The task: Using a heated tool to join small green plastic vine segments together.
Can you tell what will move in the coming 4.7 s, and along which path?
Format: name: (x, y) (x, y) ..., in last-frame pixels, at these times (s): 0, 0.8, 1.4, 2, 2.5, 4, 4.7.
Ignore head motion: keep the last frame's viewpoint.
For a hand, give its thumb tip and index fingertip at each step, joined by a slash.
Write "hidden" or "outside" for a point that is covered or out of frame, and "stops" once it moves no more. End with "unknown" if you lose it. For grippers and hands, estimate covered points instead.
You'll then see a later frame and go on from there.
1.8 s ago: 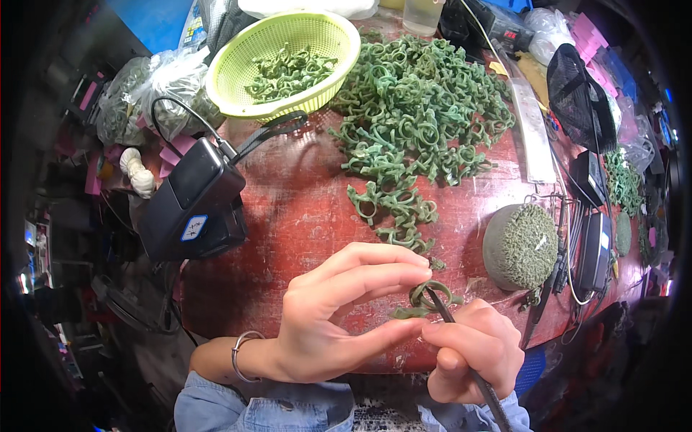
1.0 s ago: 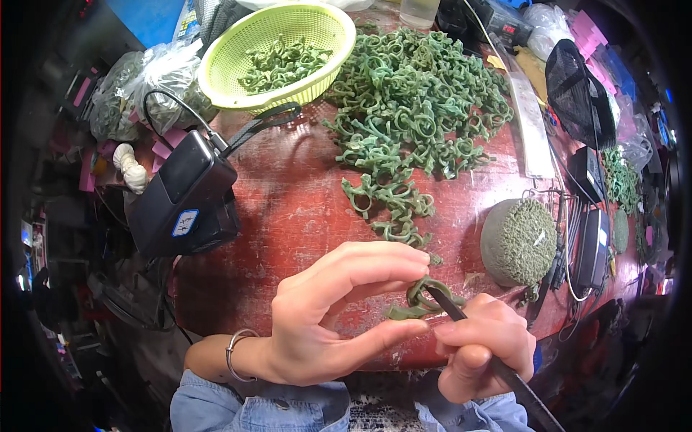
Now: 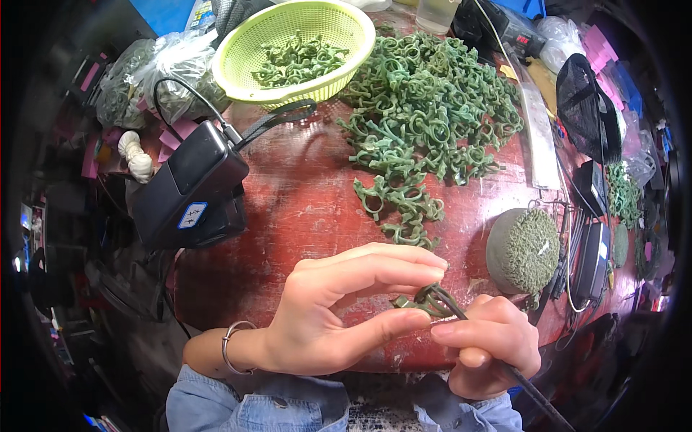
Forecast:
small green ring cluster piece: (427, 301) (420, 312) stops
thin black-handled carving knife: (500, 360) (514, 353) (524, 375) (492, 368) (515, 349) (520, 350) (507, 379)
left hand: (417, 324)/(429, 273) (417, 326)/(429, 280) (414, 321)/(432, 286) (417, 327)/(431, 278) (413, 326)/(433, 269) (425, 340)/(426, 281) (422, 325)/(437, 288)
right hand: (462, 376)/(442, 332) (504, 377)/(472, 343) (492, 408)/(462, 376) (463, 392)/(453, 354) (498, 401)/(498, 349) (520, 365)/(499, 323) (500, 416)/(469, 362)

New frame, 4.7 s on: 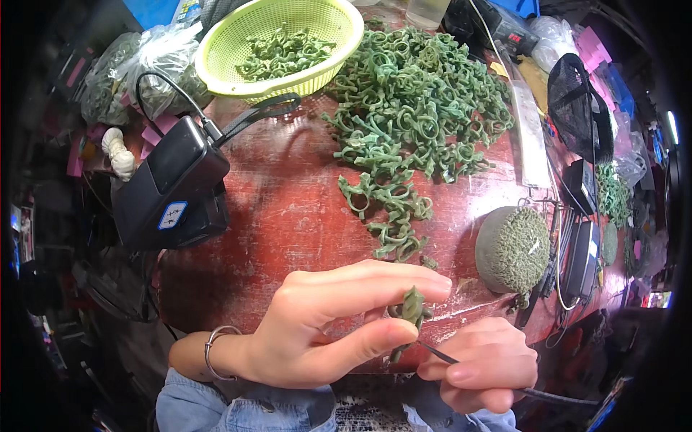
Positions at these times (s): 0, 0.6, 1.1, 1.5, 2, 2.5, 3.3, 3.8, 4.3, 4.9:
small green ring cluster piece: (411, 312) (407, 305) (409, 308) (406, 303) (406, 296) (396, 298) (414, 327) (404, 340) (411, 330) (416, 325)
thin black-handled carving knife: (503, 384) (493, 370) (469, 373) (461, 369) (459, 371) (459, 375) (534, 318) (521, 358) (524, 349) (525, 336)
left hand: (414, 332)/(429, 291) (405, 321)/(425, 282) (410, 330)/(419, 285) (410, 325)/(417, 279) (411, 321)/(422, 276) (401, 323)/(418, 275) (407, 341)/(428, 321) (392, 348)/(431, 314) (384, 322)/(431, 286) (389, 346)/(440, 283)
right hand: (496, 421)/(463, 368) (473, 406)/(476, 342) (438, 407)/(444, 354) (431, 405)/(433, 353) (421, 410)/(419, 356) outside/(433, 380) (499, 316)/(480, 274) (540, 379)/(500, 360) (539, 368)/(501, 345) (540, 351)/(493, 340)

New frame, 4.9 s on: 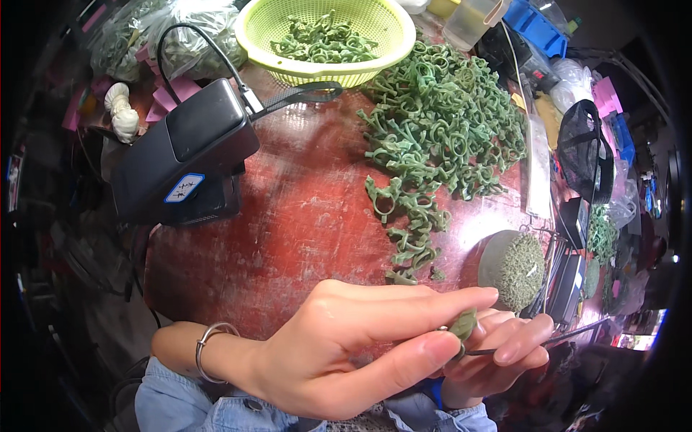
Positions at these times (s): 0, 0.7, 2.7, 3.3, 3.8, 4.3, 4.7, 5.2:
small green ring cluster piece: (462, 328) (462, 341) (443, 333) (445, 331) (448, 328) (441, 339) (433, 349) (445, 331)
thin black-handled carving knife: (535, 343) (524, 345) (519, 377) (513, 394) (519, 388) (537, 374) (536, 366) (547, 347)
left hand: (449, 347)/(476, 291) (457, 362)/(474, 304) (443, 303)/(467, 290) (427, 304)/(461, 301) (439, 313)/(455, 284) (425, 317)/(462, 298) (427, 325)/(466, 301) (447, 345)/(482, 280)
right hand: (547, 357)/(506, 347) (544, 359)/(488, 352) (531, 392)/(505, 366) (482, 409)/(478, 377) (513, 414)/(488, 370) (536, 394)/(496, 363) (536, 395)/(491, 359) (550, 356)/(507, 321)

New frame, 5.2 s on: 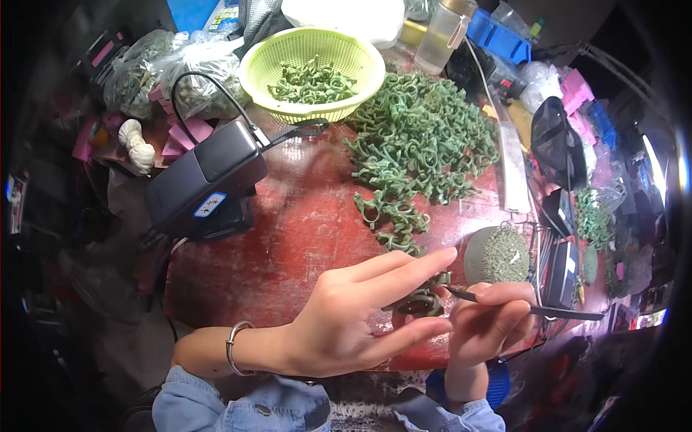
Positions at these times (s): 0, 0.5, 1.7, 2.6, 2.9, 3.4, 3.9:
small green ring cluster piece: (423, 299) (419, 300) (413, 284) (437, 328) (425, 314) (413, 314) (415, 315)
thin black-handled carving knife: (522, 308) (518, 323) (479, 325) (531, 320) (476, 373) (448, 389) (448, 392)
black soldering iron: (517, 307) (517, 307) (517, 307) (517, 307) (480, 323) (437, 354) (435, 356)
left hand: (427, 313)/(445, 253) (423, 306)/(450, 247) (416, 306)/(420, 266) (433, 350)/(446, 311) (425, 337)/(435, 301) (417, 332)/(416, 300) (418, 332)/(414, 300)
right hand: (526, 313)/(482, 292) (519, 338)/(473, 308) (458, 293)/(462, 278) (546, 284)/(556, 272) (475, 341)/(482, 333) (425, 373)/(441, 366) (425, 372)/(440, 366)

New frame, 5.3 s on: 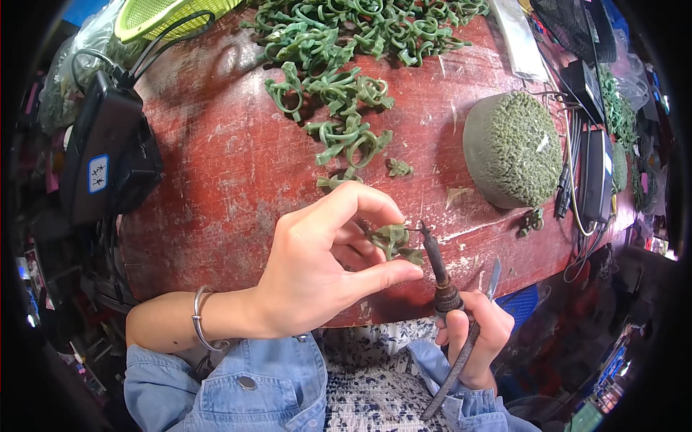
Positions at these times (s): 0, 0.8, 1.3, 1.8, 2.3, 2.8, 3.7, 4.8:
small green ring cluster piece: (393, 241) (392, 239) (392, 240) (393, 240) (391, 238) (392, 239) (374, 238) (388, 239)
thin black-handled carving knife: (468, 343) (468, 343) (466, 344) (466, 344) (466, 344) (469, 345) (498, 326) (467, 340)
black soldering iron: (444, 286) (444, 287) (442, 290) (441, 290) (441, 290) (444, 293) (509, 253) (443, 285)
left hand: (402, 273)/(393, 217) (400, 272)/(390, 216) (397, 263)/(389, 217) (394, 261)/(389, 217) (393, 258)/(387, 213) (385, 255)/(385, 217) (378, 257)/(373, 212) (394, 264)/(382, 213)

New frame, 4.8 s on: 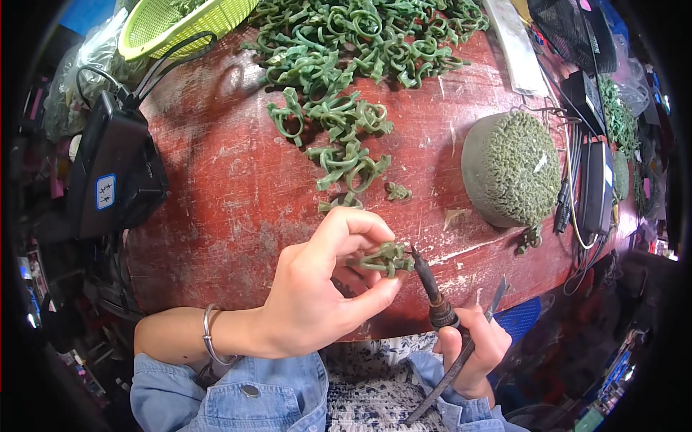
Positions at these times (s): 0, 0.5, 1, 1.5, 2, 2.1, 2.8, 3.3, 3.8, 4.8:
thin black-handled carving knife: (464, 354) (463, 354) (465, 353) (467, 354) (466, 353) (466, 353) (468, 353) (469, 353) (470, 352) (479, 356)
black soldering iron: (438, 303) (438, 302) (441, 304) (446, 308) (440, 305) (440, 305) (446, 305) (443, 302) (445, 303) (456, 310)
left hand: (391, 282)/(380, 235) (392, 281)/(380, 233) (390, 278)/(378, 229) (383, 274)/(377, 228) (383, 272)/(377, 226) (382, 273)/(376, 226) (386, 275)/(378, 226) (388, 276)/(380, 227) (389, 277)/(382, 229) (387, 275)/(404, 226)
right hand: (429, 329)/(450, 316) (429, 329)/(449, 317) (430, 328)/(450, 317) (434, 332)/(451, 318) (429, 331)/(450, 317) (430, 331)/(450, 317) (434, 331)/(451, 315) (433, 329)/(450, 316) (435, 328)/(452, 315) (448, 331)/(461, 317)

